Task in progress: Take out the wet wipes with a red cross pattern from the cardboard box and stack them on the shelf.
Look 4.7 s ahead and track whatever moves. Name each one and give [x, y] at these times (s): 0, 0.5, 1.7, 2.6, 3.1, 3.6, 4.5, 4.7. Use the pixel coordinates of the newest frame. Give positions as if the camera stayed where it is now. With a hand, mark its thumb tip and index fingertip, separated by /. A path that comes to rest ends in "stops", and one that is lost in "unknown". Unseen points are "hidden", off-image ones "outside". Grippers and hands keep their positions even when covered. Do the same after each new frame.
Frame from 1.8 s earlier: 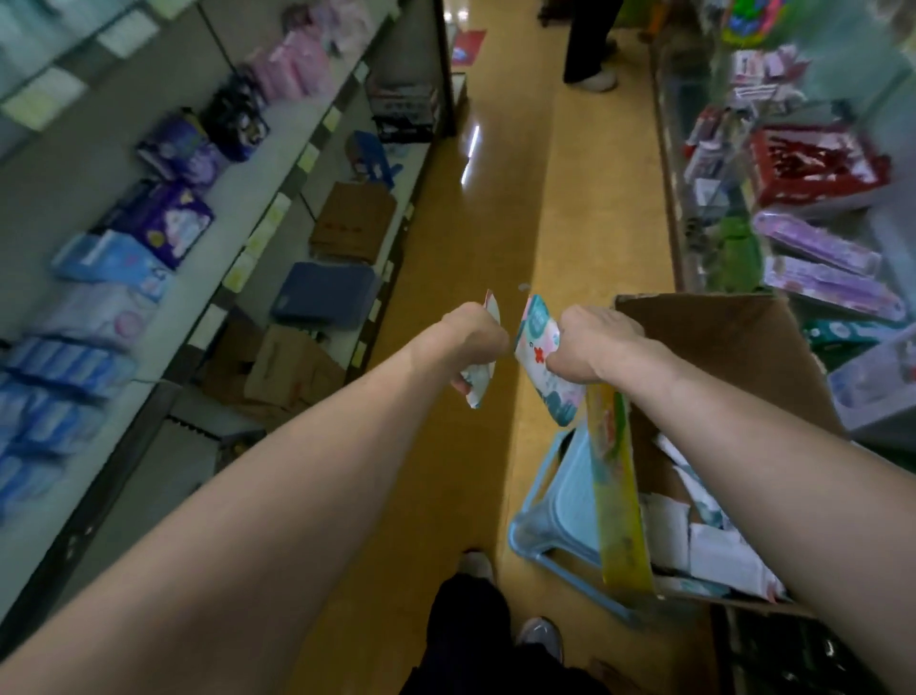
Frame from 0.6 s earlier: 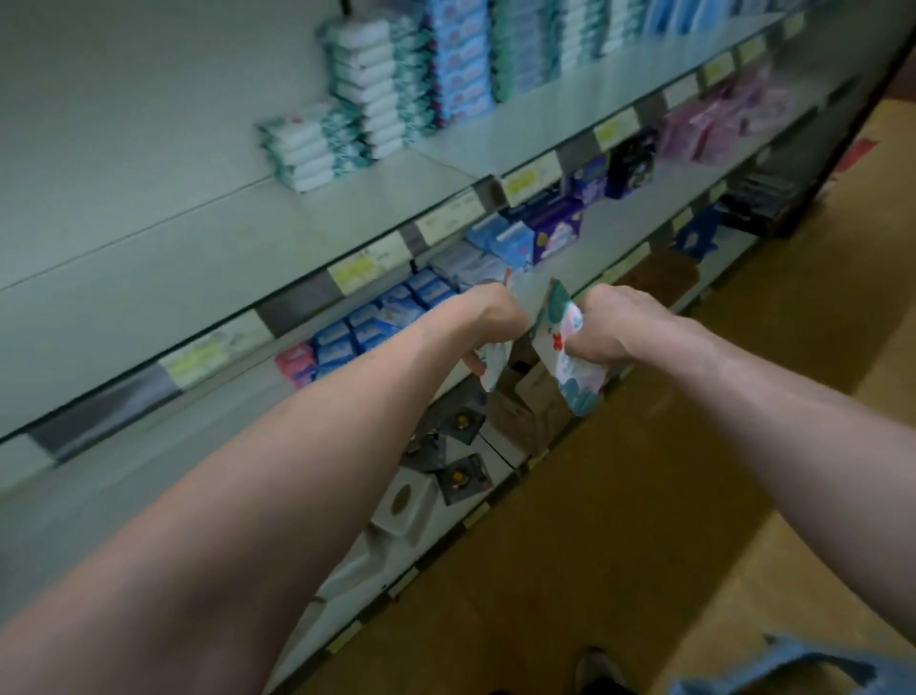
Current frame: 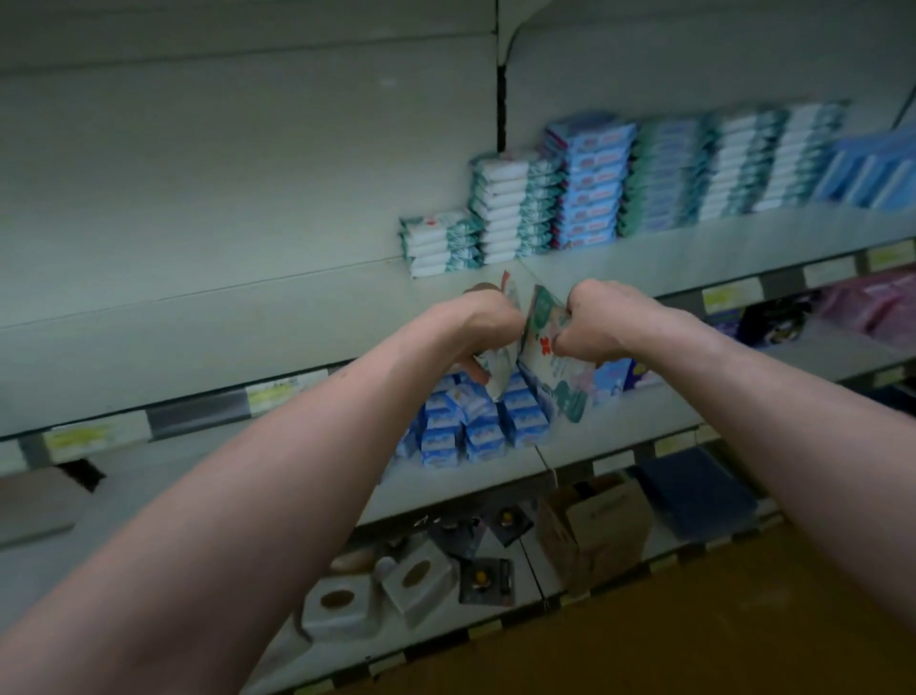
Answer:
white and teal wet wipes pack with red cross: [504, 344] [436, 279] [390, 235] [406, 227] [385, 233] [371, 217] [434, 171] [434, 178]
white and teal wet wipes pack with red cross: [552, 353] [488, 271] [413, 192] [413, 145] [419, 174] [430, 214] [444, 214] [444, 214]
left hand: [507, 321]/[506, 333] [434, 266]/[445, 275] [366, 184]/[373, 185] [402, 175]/[395, 173] [388, 170]/[381, 170] [336, 174]/[346, 184] [416, 177]/[414, 189] [414, 177]/[407, 186]
right hand: [555, 335]/[575, 342] [492, 260]/[507, 260] [447, 176]/[440, 173] [421, 167]/[412, 149] [435, 167]/[421, 158] [461, 217]/[454, 214] [445, 160]/[441, 155] [454, 174]/[460, 173]

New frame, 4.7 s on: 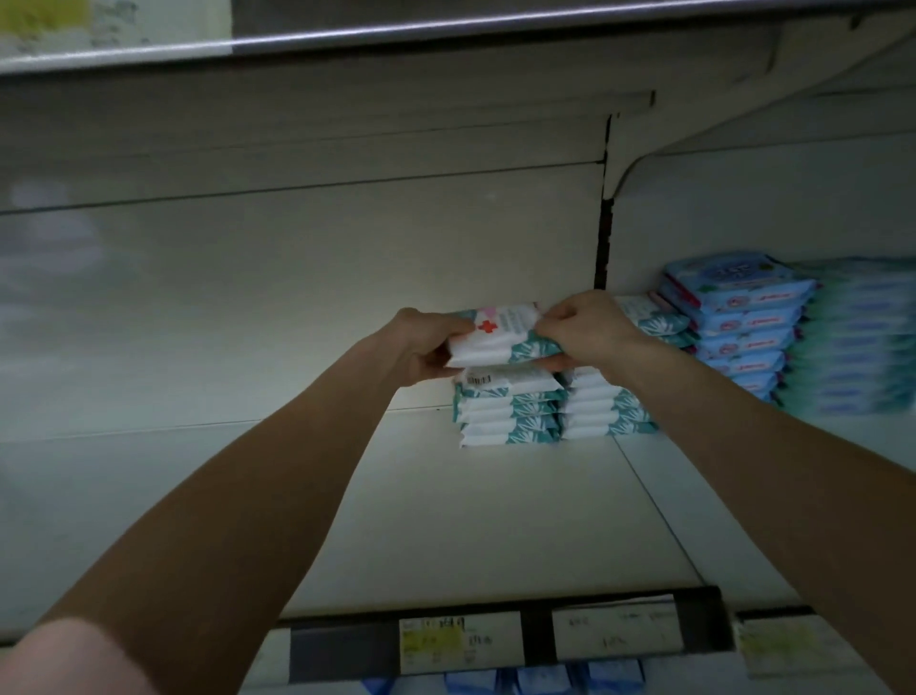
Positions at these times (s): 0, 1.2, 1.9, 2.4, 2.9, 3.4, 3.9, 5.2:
white and teal wet wipes pack with red cross: [501, 335] [425, 326] [477, 361] [488, 386] [498, 382] stops
white and teal wet wipes pack with red cross: [508, 381] [505, 325] [482, 340] [491, 364] [497, 360] stops
left hand: [475, 330]/[467, 335] [396, 328]/[399, 326] [457, 336]/[458, 340] [465, 365]/[461, 375] [471, 392]/[476, 341] [469, 383]/[483, 340] [486, 371]/[482, 344] [546, 470]/[505, 408]
right hand: [529, 333]/[535, 335] [530, 312]/[537, 339] [521, 321]/[533, 335] [519, 369]/[499, 344] [537, 367]/[503, 338] [528, 359]/[498, 348] [533, 367]/[510, 342] [585, 500]/[574, 469]

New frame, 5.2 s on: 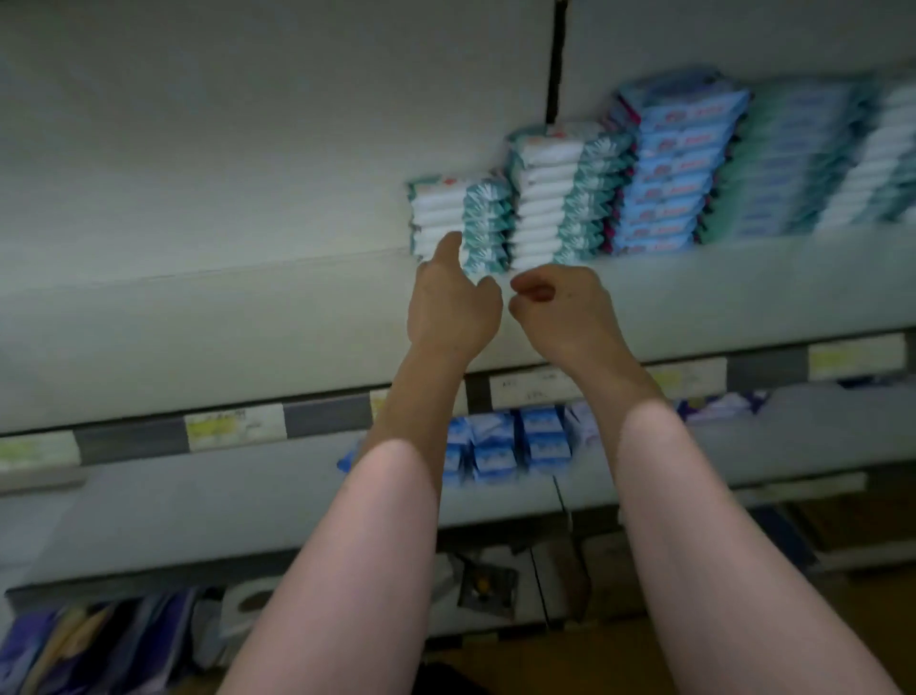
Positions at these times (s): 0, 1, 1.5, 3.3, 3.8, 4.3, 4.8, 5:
left hand: [487, 272]/[452, 223] outside outside unknown
right hand: [518, 291]/[511, 272] outside outside unknown

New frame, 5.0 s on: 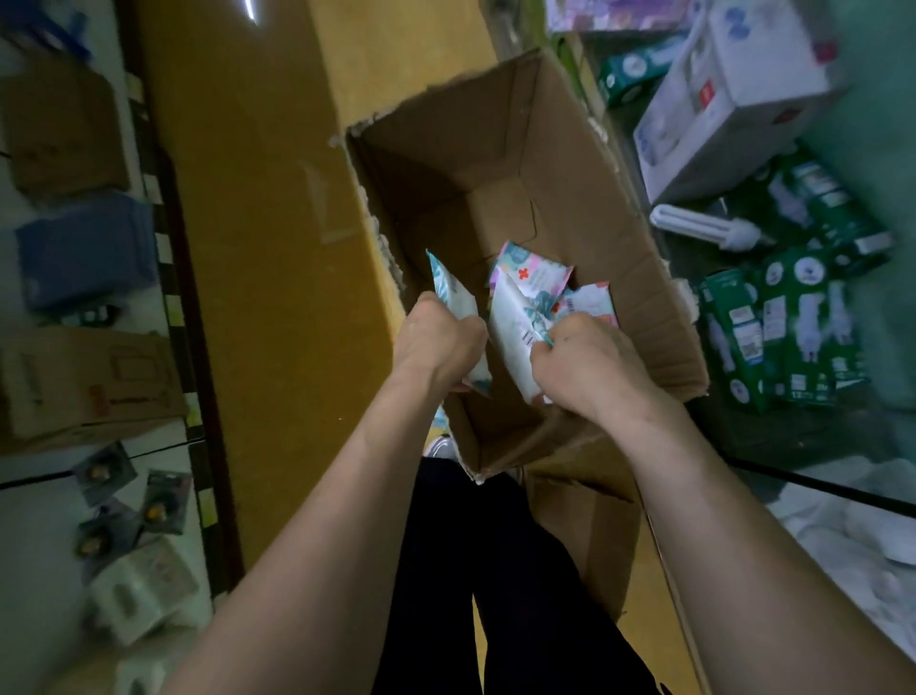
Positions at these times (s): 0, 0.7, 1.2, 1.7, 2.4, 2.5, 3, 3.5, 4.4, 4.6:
white and teal wet wipes pack with red cross: [458, 308] [87, 453] outside outside hidden hidden hidden hidden hidden hidden
white and teal wet wipes pack with red cross: [520, 332] [126, 456] outside outside hidden hidden hidden hidden hidden hidden
left hand: [471, 321]/[448, 305] [85, 473]/[66, 451] outside outside unknown
right hand: [532, 343]/[546, 340] [152, 456]/[174, 466] outside outside unknown

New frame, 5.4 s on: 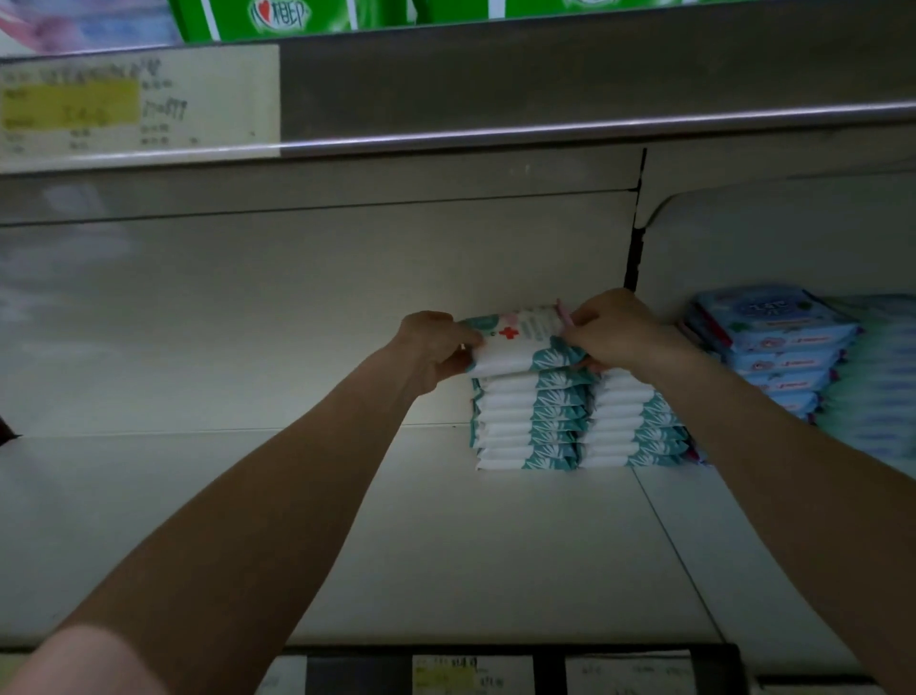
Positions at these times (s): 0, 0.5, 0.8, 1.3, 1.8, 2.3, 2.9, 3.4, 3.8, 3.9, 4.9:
white and teal wet wipes pack with red cross: [518, 341] [524, 360] [529, 360] stops
left hand: [482, 346]/[477, 334] [517, 346]/[502, 319] [507, 380]/[520, 333] [522, 364]/[523, 333] [522, 383]/[519, 342] [651, 528]/[625, 464] outside unknown
right hand: [564, 338]/[572, 351] [557, 348]/[558, 342] [560, 378]/[556, 345] [563, 357]/[552, 351] [588, 372]/[560, 359] [719, 571]/[694, 539] outside unknown

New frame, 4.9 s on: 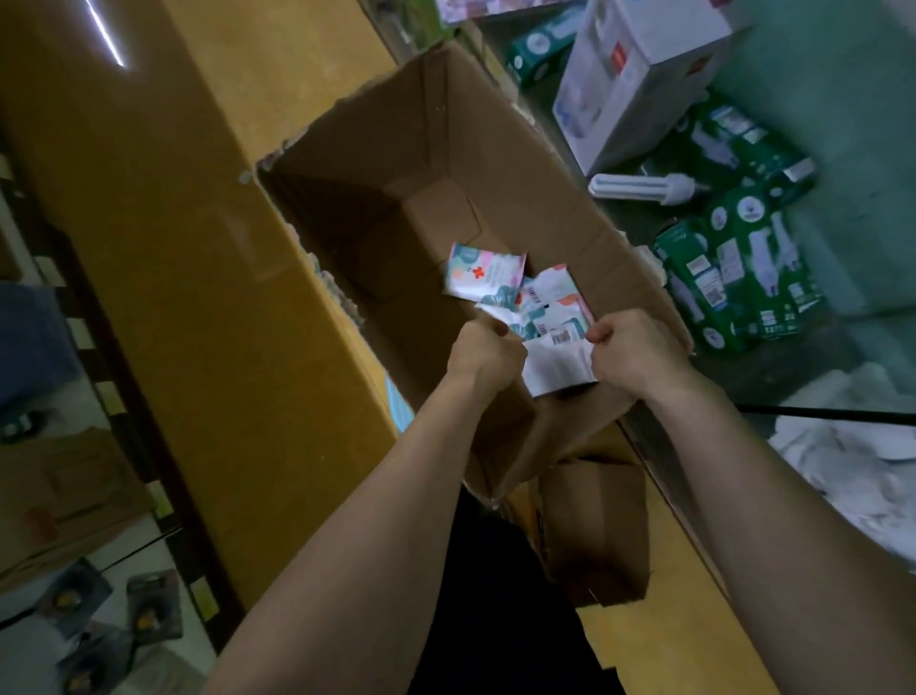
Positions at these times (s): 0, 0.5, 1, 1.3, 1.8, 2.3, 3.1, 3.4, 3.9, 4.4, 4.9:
white and teal wet wipes pack with red cross: [558, 361] [557, 359] [522, 367] [506, 354] [467, 337] [241, 427] hidden hidden hidden hidden hidden
white and teal wet wipes pack with red cross: [561, 318] [561, 318] [532, 340] [516, 329] [481, 298] [180, 419] hidden hidden hidden hidden hidden
left hand: [512, 343]/[508, 330] [549, 344]/[519, 363] [536, 327]/[550, 351] [506, 306]/[535, 332] [460, 283]/[499, 303] [174, 371]/[274, 346] unknown
right hand: [594, 346]/[590, 331] [575, 351]/[584, 331] [500, 327]/[520, 340] [500, 328]/[499, 323] [487, 317]/[471, 304] [233, 450]/[217, 484] unknown

